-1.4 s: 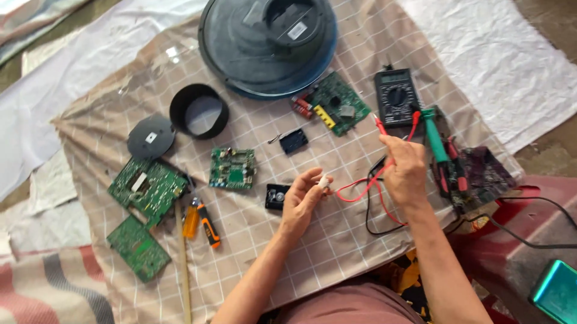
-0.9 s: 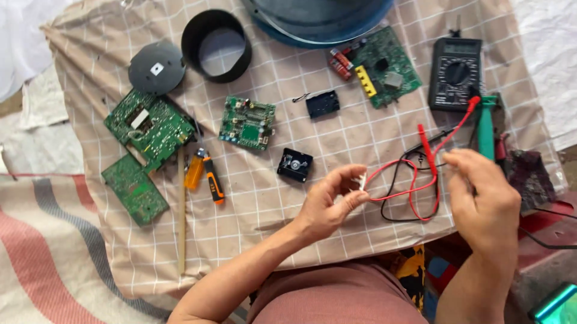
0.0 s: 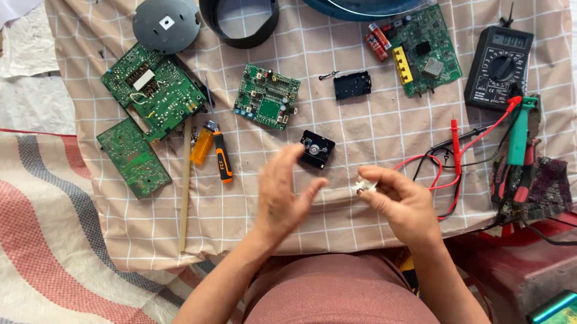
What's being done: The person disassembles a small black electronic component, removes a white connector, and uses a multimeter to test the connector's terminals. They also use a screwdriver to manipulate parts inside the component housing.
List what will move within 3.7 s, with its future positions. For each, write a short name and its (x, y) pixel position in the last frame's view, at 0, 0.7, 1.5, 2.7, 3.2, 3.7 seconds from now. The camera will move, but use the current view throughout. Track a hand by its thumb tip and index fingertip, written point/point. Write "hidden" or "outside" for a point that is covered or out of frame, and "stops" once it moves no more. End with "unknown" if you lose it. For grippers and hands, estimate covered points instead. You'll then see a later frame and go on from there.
small white connector with copper coil: (364, 186) (371, 178) (379, 174) (355, 169) stops
small black square component housing: (316, 149) (333, 168) (360, 178) (338, 160) (339, 162) (341, 164)
left hand: (330, 181)/(304, 144) (336, 194)/(329, 143) (359, 206)/(353, 156) (318, 159)/(335, 144) (318, 160)/(337, 145) (322, 162)/(340, 145)
right hand: (361, 197)/(364, 174) (375, 189)/(382, 172) (387, 189)/(393, 174) (353, 181)/(364, 167) (348, 188)/(359, 171) (349, 188)/(361, 174)

